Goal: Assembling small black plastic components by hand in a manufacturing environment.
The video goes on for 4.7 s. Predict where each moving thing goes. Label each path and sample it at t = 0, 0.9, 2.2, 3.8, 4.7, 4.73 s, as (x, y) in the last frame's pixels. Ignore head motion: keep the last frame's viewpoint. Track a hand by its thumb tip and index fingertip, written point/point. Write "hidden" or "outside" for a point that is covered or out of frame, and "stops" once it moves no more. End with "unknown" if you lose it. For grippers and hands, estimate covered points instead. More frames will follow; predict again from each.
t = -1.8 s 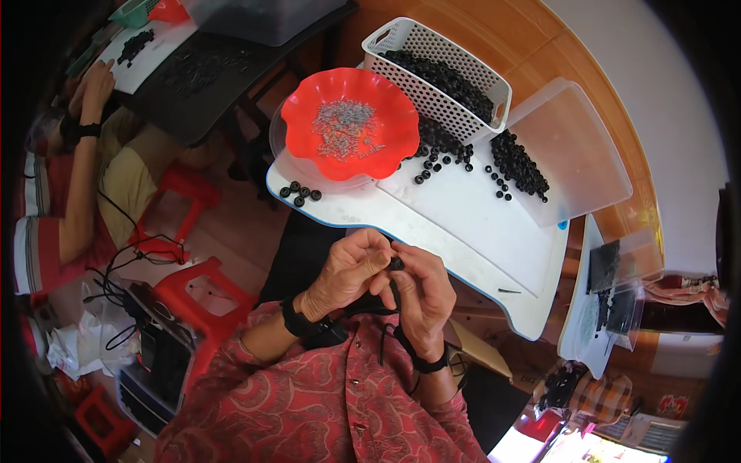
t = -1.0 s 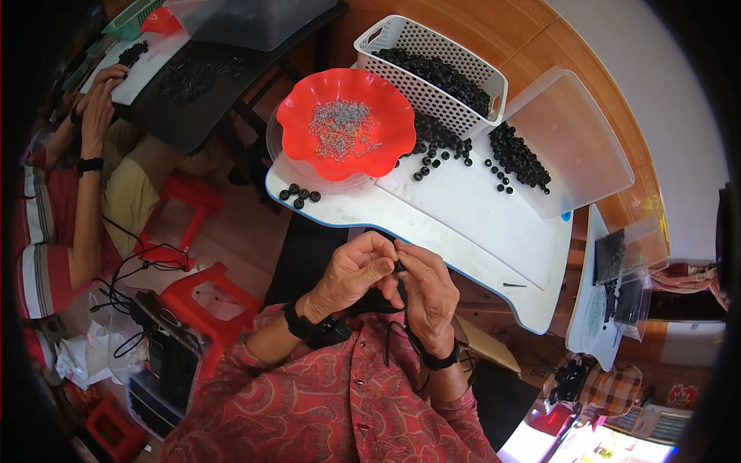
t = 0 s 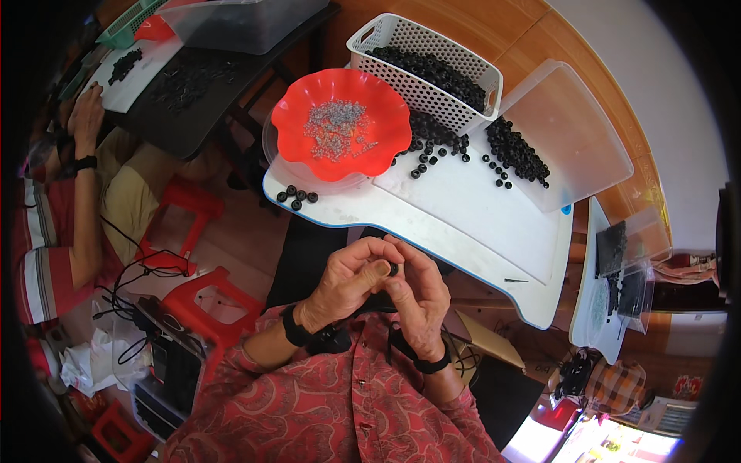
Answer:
round black plastic housing: (393, 269) (410, 273) (400, 255) hidden (402, 253) (404, 254)
small black plastic insert: hidden (418, 271) (428, 238) (424, 220) stops
left hand: (384, 265)/(396, 256) (400, 269)/(412, 258) (391, 252)/(405, 245) (394, 253)/(401, 242) (391, 246)/(404, 242) (392, 247)/(405, 243)
right hand: (389, 280)/(400, 244) (416, 276)/(416, 261) (435, 244)/(436, 237) (399, 259)/(405, 245) (414, 264)/(417, 254) (414, 263)/(418, 255)

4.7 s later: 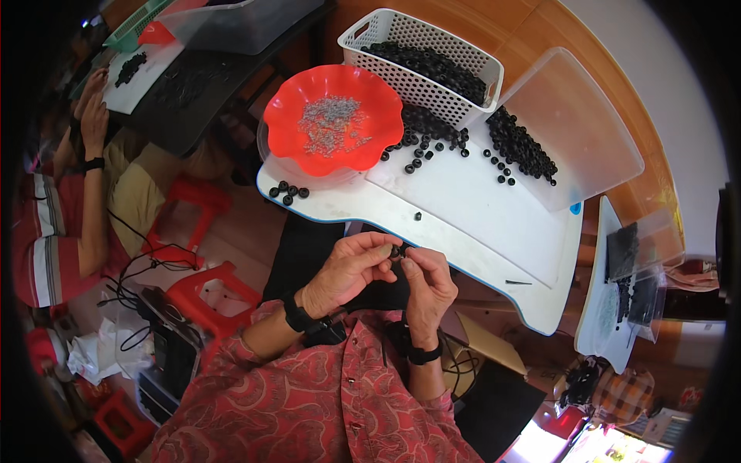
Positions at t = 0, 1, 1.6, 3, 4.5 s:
small black plastic insert: (418, 216) (418, 216) (418, 216) (401, 239) (397, 241)
right hand: (406, 261)/(410, 252) (405, 261)/(407, 254) (422, 228)/(426, 221) (403, 247)/(406, 236) (404, 248)/(406, 241)

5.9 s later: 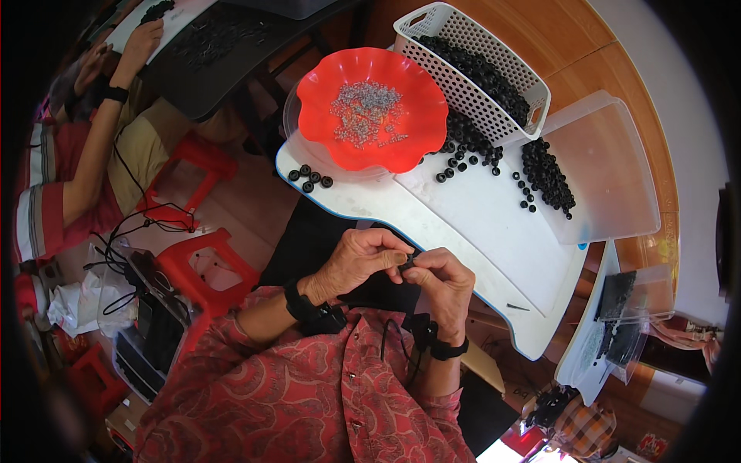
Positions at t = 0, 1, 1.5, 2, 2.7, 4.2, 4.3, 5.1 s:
left hand: (402, 255)/(409, 251) (400, 251)/(401, 241) (411, 291)/(427, 246) (407, 290)/(422, 252) (407, 270)/(419, 245) (401, 265)/(416, 242) (402, 267)/(418, 243) (403, 299)/(418, 243)
right hand: (408, 273)/(416, 262) (400, 271)/(408, 251) (407, 275)/(419, 258) (405, 277)/(416, 263) (398, 281)/(412, 257) (391, 277)/(408, 252) stops

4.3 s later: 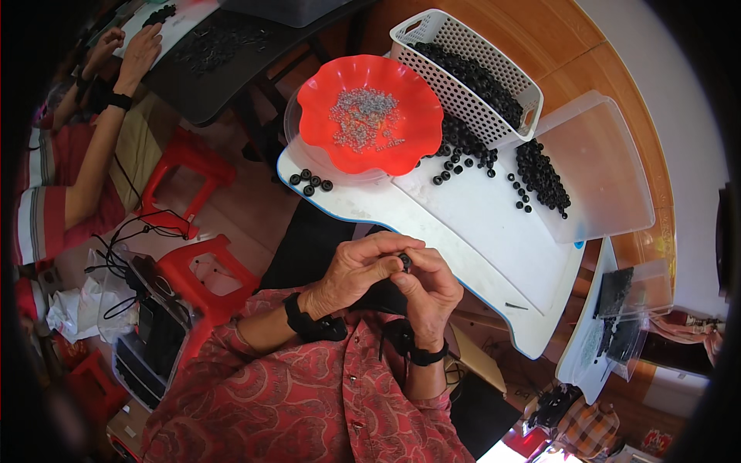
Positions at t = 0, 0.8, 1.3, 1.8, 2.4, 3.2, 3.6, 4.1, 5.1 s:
left hand: (401, 266)/(416, 242) (403, 296)/(416, 243) (403, 285)/(413, 243) (403, 281)/(408, 226) (397, 277)/(407, 238) (393, 254)/(405, 243) (394, 256)/(401, 240) (396, 261)/(404, 248) (402, 279)/(413, 243)
right hand: (392, 275)/(408, 252) (393, 274)/(408, 258) (398, 271)/(417, 255) (396, 266)/(409, 246) (387, 261)/(396, 245) (390, 272)/(405, 250) (393, 275)/(406, 252) (391, 282)/(403, 260) (399, 262)/(403, 252)

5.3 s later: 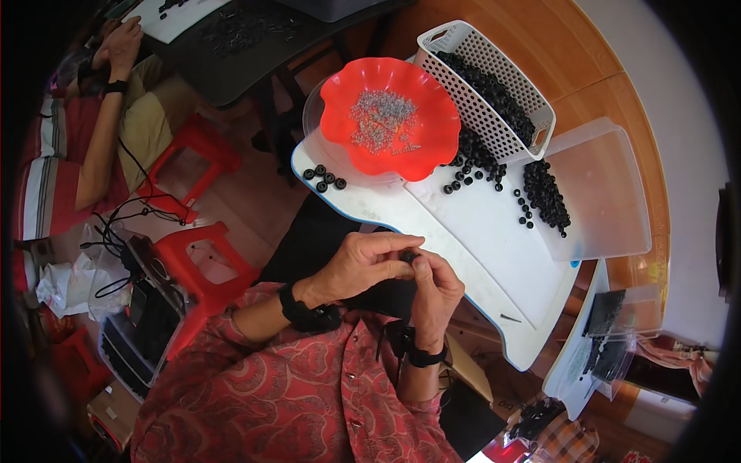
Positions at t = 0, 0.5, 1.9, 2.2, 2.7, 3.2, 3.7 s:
round black plastic housing: (408, 257) (407, 253) (405, 250) (414, 261) (398, 242) (392, 243) (380, 234)
small black plastic insert: hidden (415, 254) (436, 238) stops
left hand: (407, 271)/(420, 240) (405, 260)/(417, 239) (403, 252)/(413, 241) (408, 264)/(424, 252) (392, 239)/(406, 235) (385, 236)/(401, 237) (373, 228)/(388, 228)
right hand: (417, 259)/(415, 250) (424, 253)/(413, 247) (435, 260)/(437, 249) (447, 262)/(420, 249) (449, 263)/(420, 249) (459, 255)/(458, 244) (433, 233)/(436, 224)

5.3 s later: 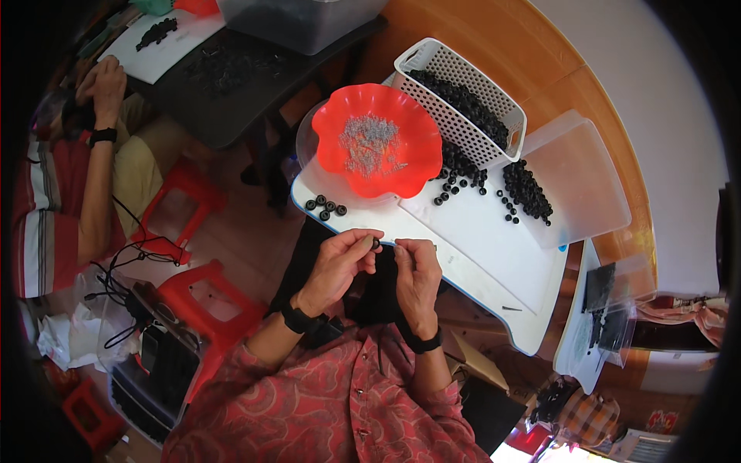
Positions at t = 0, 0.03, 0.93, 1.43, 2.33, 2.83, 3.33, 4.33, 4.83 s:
round black plastic housing: (375, 243) (376, 244) (391, 272) (394, 274) (394, 269) (404, 266) (420, 271) stops
small black plastic insert: (434, 249) (434, 249) (434, 249) (434, 249) (434, 254) (434, 262) (433, 274) stops
tiny metal spring: (387, 243) (388, 245) (394, 262) (398, 271) hidden hidden hidden hidden hidden
left hand: (367, 239)/(381, 234) (369, 239)/(383, 235) (387, 268)/(399, 263) (391, 264)/(404, 264) (388, 261)/(400, 261) (399, 258)/(411, 259) (413, 263)/(427, 263) stops
right hand: (400, 248)/(403, 244) (399, 250)/(402, 246) (394, 276)/(396, 271) (401, 274)/(400, 272) (436, 258)/(435, 250) (436, 266)/(435, 257) (433, 279)/(437, 269) (430, 280)/(433, 272) (431, 281)/(432, 274)

